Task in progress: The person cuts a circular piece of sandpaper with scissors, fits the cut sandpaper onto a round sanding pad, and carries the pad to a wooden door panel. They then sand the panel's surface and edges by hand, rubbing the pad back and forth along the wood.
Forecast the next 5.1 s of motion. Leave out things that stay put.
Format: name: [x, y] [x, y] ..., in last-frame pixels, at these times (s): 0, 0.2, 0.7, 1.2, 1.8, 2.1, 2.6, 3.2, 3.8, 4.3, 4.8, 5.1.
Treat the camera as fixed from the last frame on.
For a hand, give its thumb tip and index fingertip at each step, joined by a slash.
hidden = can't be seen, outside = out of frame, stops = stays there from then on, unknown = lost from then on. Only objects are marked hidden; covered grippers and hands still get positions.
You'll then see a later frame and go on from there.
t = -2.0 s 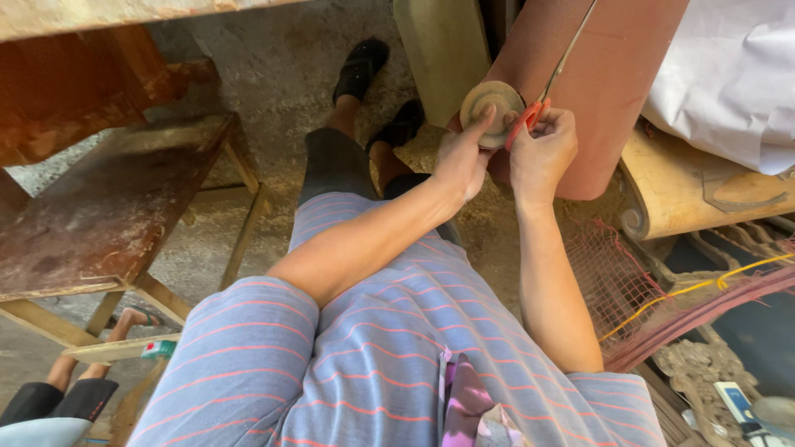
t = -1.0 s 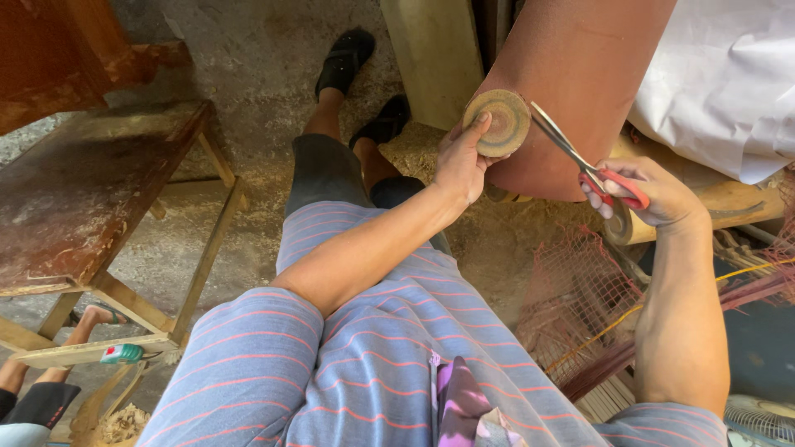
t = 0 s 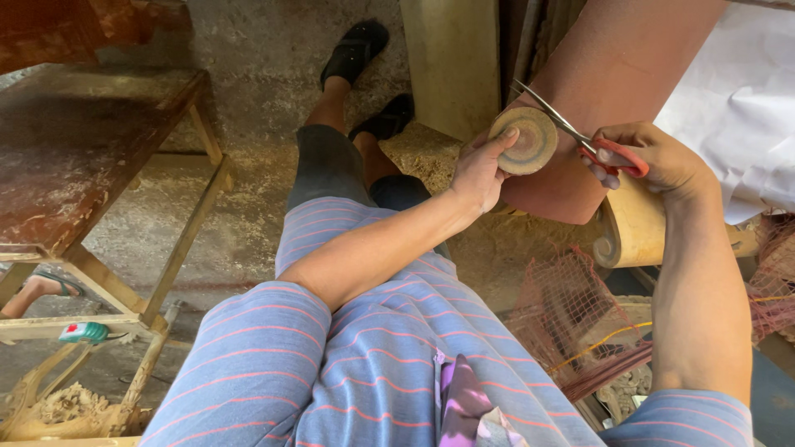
red-handled scissors: [583, 140] [581, 142] [573, 148] [542, 168] [524, 176] [560, 144] [544, 183] [664, 296] [547, 254] [594, 267] [599, 299] [583, 258]
round tan sanding pad: [522, 140] [519, 141] [512, 145] [489, 159] [472, 159] [475, 171] [466, 209] [511, 261] [400, 257] [452, 268] [473, 282] [465, 276]
small maroon sandpaper piece: hidden hidden hidden [486, 152] [470, 152] [476, 163] [473, 200] [525, 255] [390, 272] [443, 273] [476, 265] [466, 277]
large reddish sandpaper sheet: [611, 93] [610, 90] [603, 97] [628, 115] stops
left hand: [512, 132]/[516, 125] [510, 132]/[514, 125] [503, 134]/[511, 123] [484, 150]/[494, 139] [472, 152]/[485, 142] [479, 168]/[499, 161] [478, 213]/[507, 195] [519, 264]/[556, 221] [362, 260]/[449, 208] [383, 242]/[495, 203] [414, 224]/[531, 205] [441, 304]/[529, 227]
right hand: [602, 156]/[588, 160] [596, 159]/[592, 163] [589, 163]/[583, 164] [557, 179]/[543, 184] [537, 192]/[530, 187] [548, 166]/[551, 170] [494, 199]/[513, 195] [591, 290]/[610, 286] [463, 253]/[508, 259] [500, 263]/[561, 279] [496, 283]/[590, 329] [488, 267]/[582, 304]

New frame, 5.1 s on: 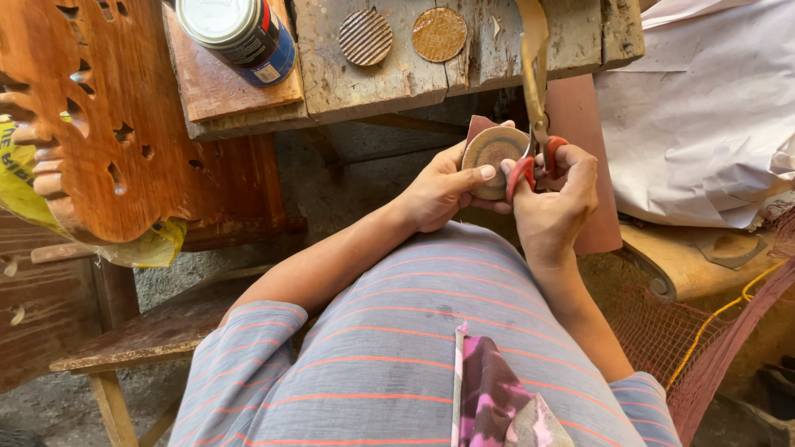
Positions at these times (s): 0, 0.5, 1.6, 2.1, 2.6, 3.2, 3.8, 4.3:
red-handled scissors: [537, 128] [574, 148] [559, 139] [562, 142] [564, 144] [552, 150] [534, 146] [542, 189]
round tan sanding pad: [496, 163] [492, 183] [497, 169] [500, 170] [504, 171] [488, 173] [491, 173] [459, 138]
small maroon sandpaper piece: [494, 156] [491, 174] [499, 160] [502, 161] [504, 161] [490, 163] [477, 146] [465, 130]
left hand: [484, 157]/[512, 130] [484, 184]/[505, 163] [470, 133]/[507, 143] [470, 135]/[512, 150] [474, 177]/[510, 152] [488, 171]/[497, 160] [492, 179]/[502, 155] [461, 136]/[464, 120]
right hand: [507, 163]/[553, 152] [531, 178]/[554, 161] [520, 165]/[558, 150] [525, 167]/[561, 155] [527, 166]/[563, 155] [514, 176]/[552, 167] [524, 166]/[550, 171] [542, 228]/[525, 207]

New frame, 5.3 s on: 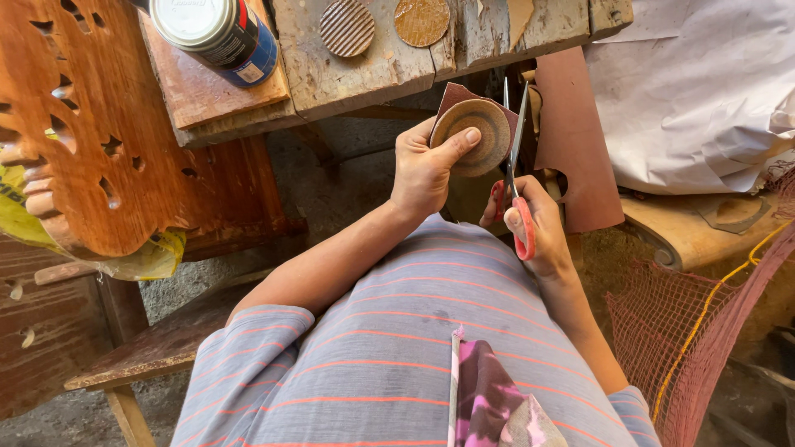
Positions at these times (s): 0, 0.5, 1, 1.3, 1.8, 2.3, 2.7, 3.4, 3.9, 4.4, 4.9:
red-handled scissors: [511, 176] [516, 179] [521, 178] [524, 183] [527, 188] [527, 194] [528, 204] [603, 252] [609, 186] [601, 162] [594, 160]
round tan sanding pad: [473, 137] [479, 132] [482, 132] [486, 139] [489, 148] [489, 158] [488, 170] [508, 174] [534, 198] [529, 179] [519, 168]
small maroon sandpaper piece: [477, 128] [483, 123] [486, 124] [489, 131] [492, 139] [492, 149] [491, 161] [512, 165] [539, 190] [532, 171] [526, 160]
left hand: [472, 133]/[477, 120] [479, 130]/[484, 116] [483, 130]/[489, 115] [487, 136]/[494, 120] [491, 146]/[498, 133] [493, 158]/[503, 144] [492, 168]/[502, 156] [515, 172]/[526, 162] [544, 192]/[556, 188] [510, 164]/[534, 163] [512, 156]/[535, 148]
right hand: [511, 211]/[498, 196] [501, 207]/[504, 197] [507, 205]/[511, 196] [511, 210]/[514, 199] [515, 215]/[520, 205] [515, 225]/[521, 211] [516, 234]/[524, 221] [582, 259]/[599, 264] [559, 201]/[591, 195] [554, 181]/[582, 176] [540, 172]/[573, 174]

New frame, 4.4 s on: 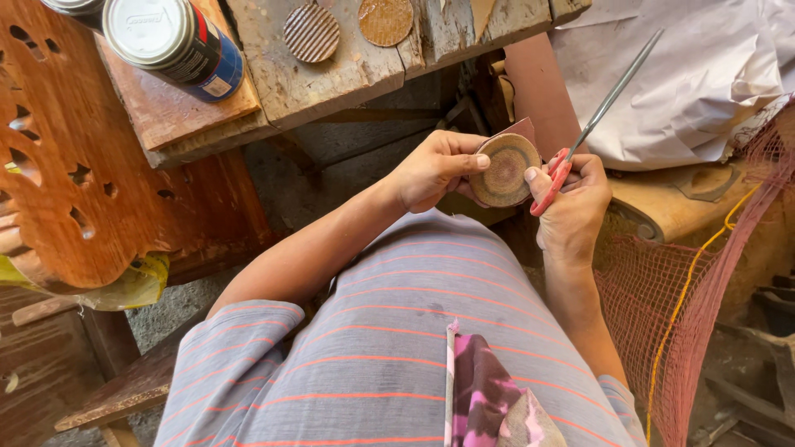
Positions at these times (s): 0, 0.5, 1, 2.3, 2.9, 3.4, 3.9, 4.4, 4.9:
red-handled scissors: [574, 147] [566, 146] [556, 180] [522, 198] [524, 199] [524, 200] [526, 202] [524, 205] [527, 209]
round tan sanding pad: [506, 170] [495, 160] [475, 144] [484, 170] [485, 173] [484, 171] [483, 175] [482, 180] [483, 187]
small maroon sandpaper piece: [508, 161] [500, 151] [481, 136] [490, 164] [490, 166] [487, 167] [486, 173] [486, 177] [486, 186]
left hand: [486, 157]/[509, 153] [487, 148]/[509, 139] [474, 128]/[490, 125] [490, 155]/[499, 152] [492, 158]/[502, 153] [491, 157]/[503, 152] [496, 163]/[514, 155] [494, 169]/[513, 164] [500, 178]/[515, 175]
right hand: [530, 169]/[556, 162] [515, 162]/[547, 161] [547, 216]/[541, 195] [522, 229]/[510, 209] [519, 229]/[514, 212] [515, 229]/[516, 217] [519, 231]/[519, 218] [517, 233]/[517, 220] [522, 238]/[526, 228]

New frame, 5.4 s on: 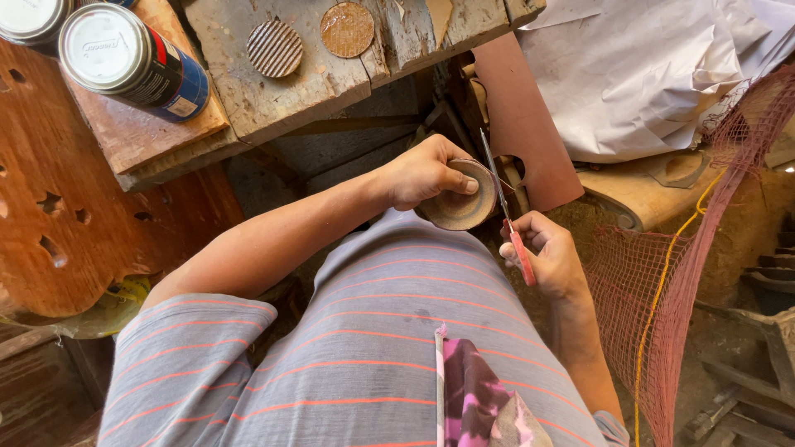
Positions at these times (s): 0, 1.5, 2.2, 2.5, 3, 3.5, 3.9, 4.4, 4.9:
red-handled scissors: [507, 215] [514, 211] [499, 111] [468, 38] [433, 32] outside outside stops
round tan sanding pad: [458, 194] [453, 195] [350, 170] [271, 188] [263, 188] [293, 173] [300, 192] [311, 156] [310, 127]
small maroon sandpaper piece: [460, 192] [452, 193] [362, 169] [293, 184] [286, 190] [307, 184] [313, 206] [327, 168] [303, 110]
left hand: [474, 189]/[488, 188] [469, 192]/[477, 188] [357, 156]/[362, 155] [269, 174]/[274, 166] [257, 174]/[262, 169] [278, 164]/[285, 157] [288, 195]/[294, 187] [299, 164]/[304, 155] [293, 149]/[294, 128]
right hand: [503, 247]/[509, 234] [518, 247]/[520, 223] [506, 131]/[524, 110] [481, 56]/[487, 43] [462, 45]/[462, 28] outside [376, 78]/[377, 23] [351, 178]/[301, 107] [328, 167]/[282, 106]

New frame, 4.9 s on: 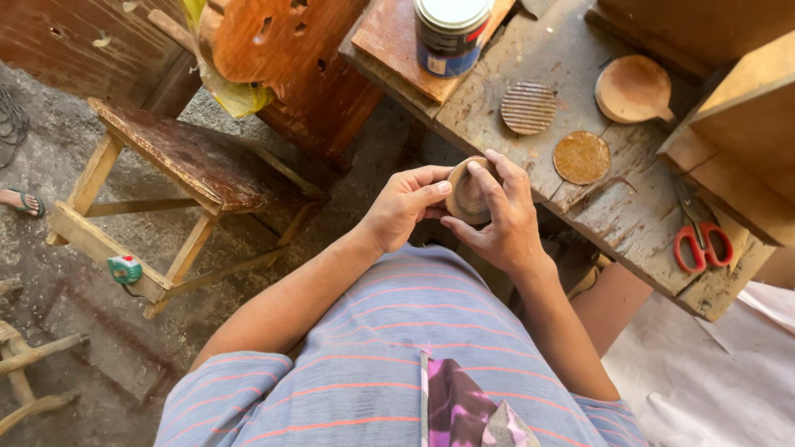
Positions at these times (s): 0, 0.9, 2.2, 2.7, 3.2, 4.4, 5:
round tan sanding pad: [472, 190] [615, 38] [660, 229] stops
small maroon sandpaper piece: [481, 157] [567, 59] stops
ridged cardboard disc: [528, 108] [528, 108] [528, 108] [535, 117] [535, 156] [522, 153] [504, 151]
yellow and amber disc: [581, 158] [581, 158] [581, 158] [575, 170] [637, 155] [545, 144] [513, 154]
left hand: [445, 184]/[463, 173] [392, 147]/[405, 137] [498, 172]/[499, 111] [527, 151]/[534, 72] [514, 194]/[535, 93] [500, 186]/[532, 116] [473, 147]/[536, 138]
right hand: [446, 219]/[477, 162] [578, 56]/[639, 28] [559, 197]/[603, 151] [559, 189]/[577, 131] [629, 179]/[676, 156] [527, 182]/[567, 169] [507, 186]/[501, 152]

